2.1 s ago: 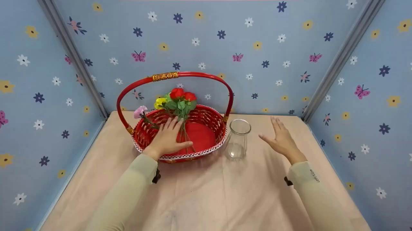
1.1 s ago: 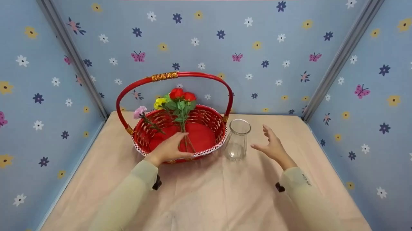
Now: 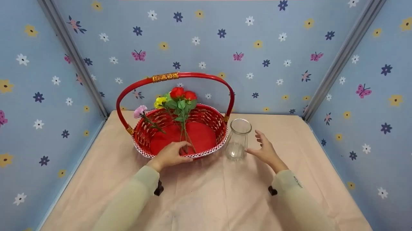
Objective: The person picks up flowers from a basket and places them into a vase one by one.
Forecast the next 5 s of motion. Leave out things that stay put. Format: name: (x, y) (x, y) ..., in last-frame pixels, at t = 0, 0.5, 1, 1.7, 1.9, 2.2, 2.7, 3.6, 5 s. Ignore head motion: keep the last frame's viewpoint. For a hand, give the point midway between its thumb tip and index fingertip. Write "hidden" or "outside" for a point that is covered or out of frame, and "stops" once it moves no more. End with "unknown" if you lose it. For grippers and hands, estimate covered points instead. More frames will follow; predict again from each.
clear glass vase: (238, 140) (238, 140) (239, 140) (238, 140) (238, 140) (238, 140) (237, 144) (234, 152) (224, 168)
right hand: (246, 136) (242, 136) (237, 136) (234, 136) (234, 136) (234, 136) (234, 140) (231, 148) (223, 163)

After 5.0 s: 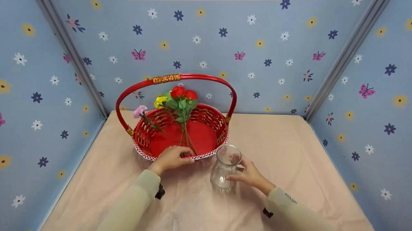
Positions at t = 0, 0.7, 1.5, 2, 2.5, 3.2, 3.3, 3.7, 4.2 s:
left hand: (189, 157) (189, 157) (183, 164) (184, 165) (183, 154) (183, 138) (182, 135) (182, 129) (181, 126)

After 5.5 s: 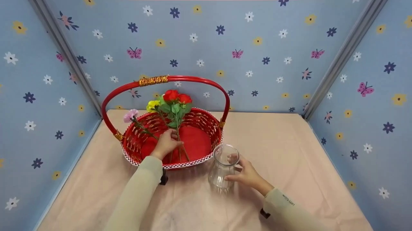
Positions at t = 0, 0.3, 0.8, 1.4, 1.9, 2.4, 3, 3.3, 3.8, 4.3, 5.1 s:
red rose with leafy stem: (175, 115) (175, 115) (175, 114) (173, 109) (172, 104) (176, 104) (179, 105) (182, 109) (190, 120) (202, 129) (220, 123)
left hand: (176, 134) (176, 135) (174, 133) (172, 128) (169, 122) (172, 122) (172, 124) (172, 127) (174, 138) (180, 145) (197, 142)

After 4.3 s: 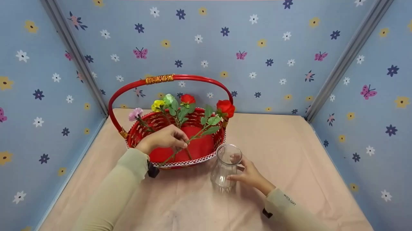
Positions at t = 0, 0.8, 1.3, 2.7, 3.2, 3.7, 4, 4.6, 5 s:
red rose with leafy stem: (205, 128) (224, 123) (231, 115) (237, 101) (240, 109) (236, 117) (237, 119) (236, 131) (235, 135)
left hand: (183, 143) (200, 140) (212, 135) (231, 122) (230, 130) (229, 132) (229, 135) (227, 142) (221, 139)

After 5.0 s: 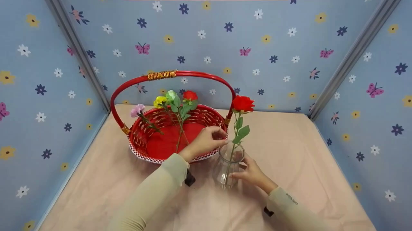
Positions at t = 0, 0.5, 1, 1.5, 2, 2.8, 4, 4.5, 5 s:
left hand: (223, 136) (213, 132) (203, 126) (194, 122) (187, 124) (179, 129) (175, 129) (167, 128) (167, 127)

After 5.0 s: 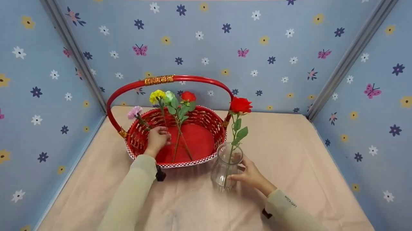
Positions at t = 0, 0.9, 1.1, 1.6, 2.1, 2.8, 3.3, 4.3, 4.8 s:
yellow carnation: (161, 107) (170, 101) (173, 100) (185, 104) (201, 108) (216, 109) (223, 97) (222, 98) (221, 104)
left hand: (165, 129) (169, 125) (171, 125) (177, 129) (185, 136) (194, 138) (208, 130) (219, 130) (220, 129)

